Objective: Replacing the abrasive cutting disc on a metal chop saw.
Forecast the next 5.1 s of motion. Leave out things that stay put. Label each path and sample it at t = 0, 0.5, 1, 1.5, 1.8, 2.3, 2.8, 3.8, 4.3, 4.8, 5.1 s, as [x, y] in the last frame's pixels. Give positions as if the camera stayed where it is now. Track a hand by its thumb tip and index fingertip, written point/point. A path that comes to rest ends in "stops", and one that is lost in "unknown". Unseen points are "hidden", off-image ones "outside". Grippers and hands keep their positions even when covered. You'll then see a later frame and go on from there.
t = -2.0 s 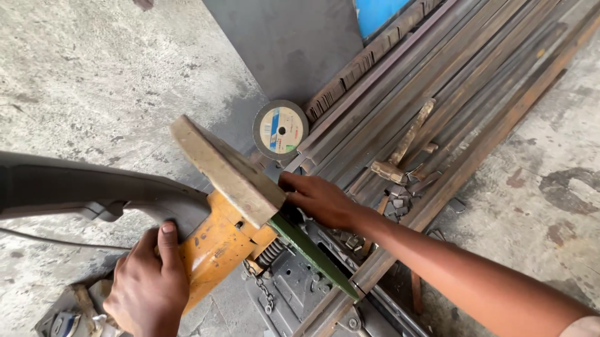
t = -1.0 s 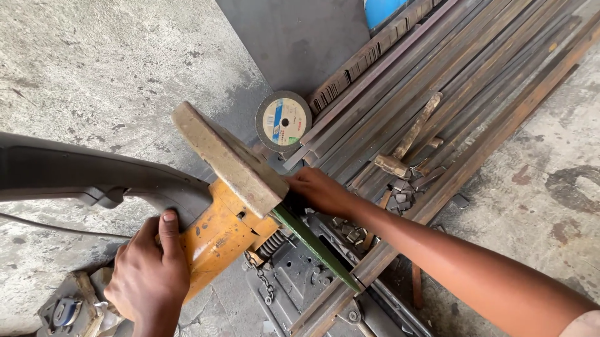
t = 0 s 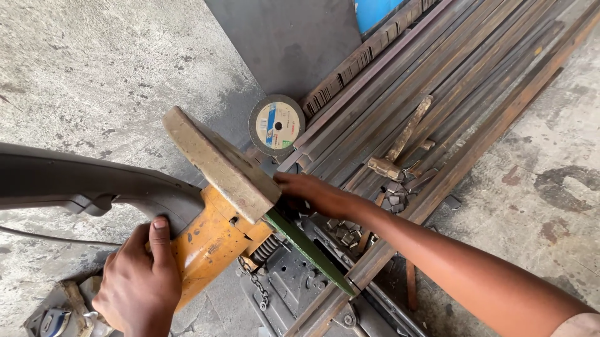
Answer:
yellow chop saw: [220, 226] [219, 223] [222, 223] [220, 220] [221, 227] [227, 232] [238, 223] [235, 224] [236, 224] [236, 222] [232, 216]
left hand: [157, 219]/[159, 237] [155, 220]/[158, 241] [159, 214]/[156, 233] [156, 213]/[158, 244] [140, 239]/[122, 244] [242, 224]/[218, 172] [236, 212]/[223, 166] [239, 222]/[215, 176] [241, 213]/[219, 175] [248, 205]/[226, 153] [252, 206]/[214, 163]
right hand: [279, 184]/[277, 187] [280, 184]/[277, 200] [283, 183]/[270, 186] [277, 181]/[277, 194] [280, 187]/[271, 185] [284, 192]/[270, 184] [294, 189]/[283, 181] [336, 282]/[337, 267] [323, 283]/[316, 252] outside outside

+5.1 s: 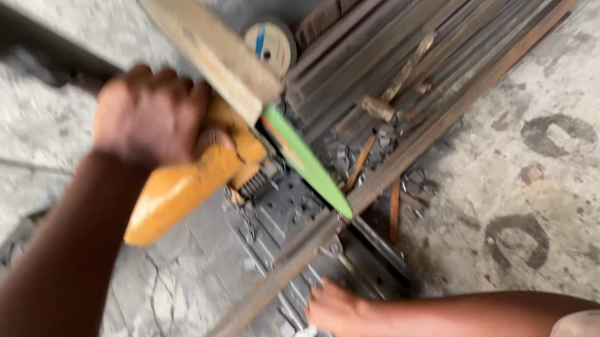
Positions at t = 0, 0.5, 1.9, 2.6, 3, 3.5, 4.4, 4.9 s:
yellow chop saw: [214, 148] [213, 166] [203, 172] [204, 171] [207, 168] [208, 168] [204, 174] [205, 172]
silver open-end wrench: [307, 330] hidden [287, 147] [282, 144] [295, 163] [312, 135] [308, 153] [287, 144]
left hand: [236, 137]/[190, 89] [224, 144]/[186, 114] [218, 141]/[188, 128] [225, 144]/[190, 126] [227, 146]/[193, 119] [225, 142]/[191, 119] [210, 141]/[187, 125] [210, 140]/[186, 129]
right hand: [327, 316]/[315, 304] [393, 286]/[387, 294] [293, 150]/[279, 143] [289, 146]/[276, 141] [294, 164]/[280, 154] [319, 150]/[313, 145] [307, 166]/[306, 157] [291, 156]/[294, 154]

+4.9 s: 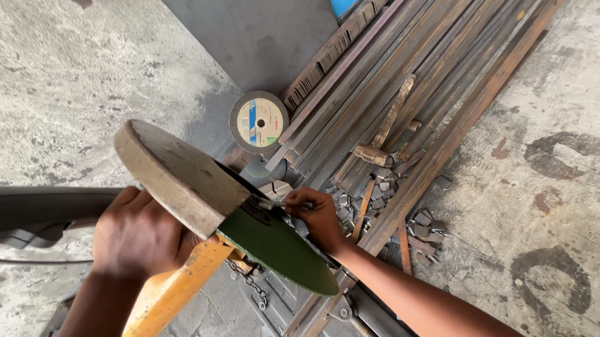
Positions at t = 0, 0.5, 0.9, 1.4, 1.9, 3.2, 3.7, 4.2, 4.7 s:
yellow chop saw: [199, 248] [197, 245] [192, 247] [195, 248] [199, 248] [205, 241] [205, 236] [198, 248] [199, 247]
silver open-end wrench: [279, 205] [274, 204] [276, 211] [303, 237] [288, 231] [187, 229] [259, 211] [288, 216] [310, 219]
left hand: [201, 216]/[179, 208] [208, 216]/[178, 202] [202, 215]/[176, 203] [206, 220]/[178, 199] [210, 226]/[178, 210] [213, 232]/[181, 197] [214, 222]/[184, 177] [212, 232]/[189, 208] [212, 229]/[187, 209]
right hand: [288, 212]/[291, 210] [280, 217]/[292, 211] [281, 221]/[290, 216] [295, 249]/[289, 232] [319, 252]/[298, 239] [214, 225]/[184, 227] [266, 210]/[252, 204] [257, 244]/[252, 226] [333, 222]/[325, 213]

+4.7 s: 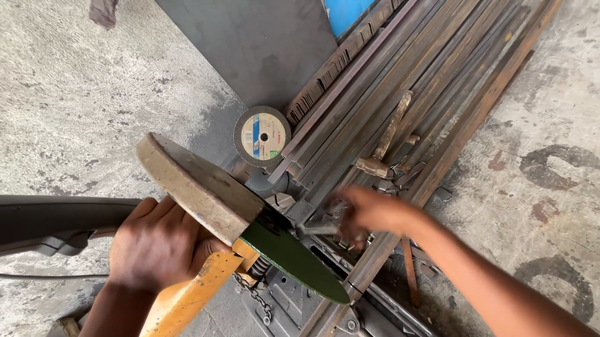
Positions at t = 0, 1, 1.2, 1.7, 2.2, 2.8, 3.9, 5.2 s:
yellow chop saw: [214, 255] [214, 253] [213, 252] [215, 251] [220, 247] [219, 244] outside outside
silver open-end wrench: [319, 229] [280, 215] [281, 215] [283, 217] [283, 209] hidden hidden hidden
left hand: [227, 237]/[202, 217] [225, 234]/[198, 221] [227, 235]/[201, 221] [229, 231]/[197, 215] [230, 231]/[194, 203] [231, 234]/[194, 197] [77, 261]/[63, 235] outside
right hand: [341, 232]/[333, 223] [291, 216]/[295, 230] [293, 214]/[301, 235] [292, 217]/[307, 248] [292, 213]/[314, 243] [293, 213]/[311, 246] [324, 249]/[314, 240] [312, 243]/[300, 242]

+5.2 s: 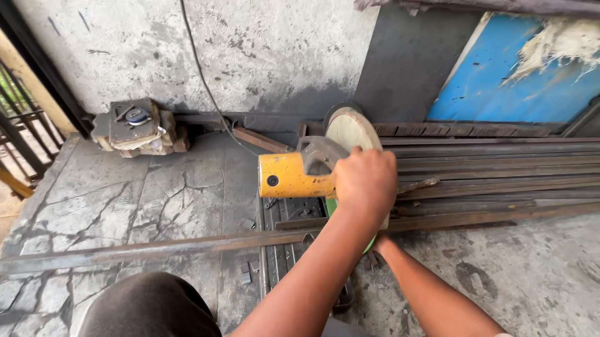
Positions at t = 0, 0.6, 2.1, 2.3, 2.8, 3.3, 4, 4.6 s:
yellow chop saw: [309, 178] [311, 178] [321, 183] [316, 168] [376, 138] [343, 145] [345, 142] [342, 146]
left hand: [381, 175]/[380, 173] [382, 182]/[378, 185] [390, 205]/[386, 188] [393, 166]/[382, 146] [362, 100]/[352, 73] [345, 147]/[339, 116] [347, 151]/[323, 125] [341, 150]/[337, 118]
right hand: [356, 192]/[346, 188] [369, 197]/[357, 195] [357, 218]/[347, 218] [363, 214]/[354, 215] [365, 187]/[355, 193] [362, 183]/[353, 191] stops

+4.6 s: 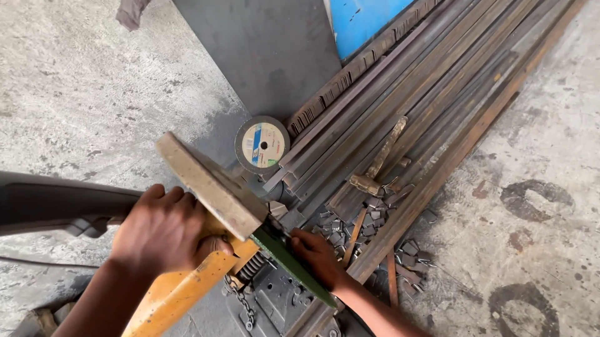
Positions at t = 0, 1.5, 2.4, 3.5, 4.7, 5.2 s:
yellow chop saw: [216, 248] [214, 247] [209, 247] [190, 286] outside outside
silver open-end wrench: [284, 233] [275, 224] [274, 227] [284, 225] hidden hidden
left hand: [225, 246]/[189, 204] [224, 242]/[193, 197] [216, 240]/[175, 207] [234, 246]/[178, 259] outside/[211, 313] outside
right hand: [293, 237]/[294, 250] [284, 236]/[274, 216] [281, 239]/[272, 216] [289, 227]/[291, 243] [320, 242]/[322, 251] [351, 223]/[350, 228]

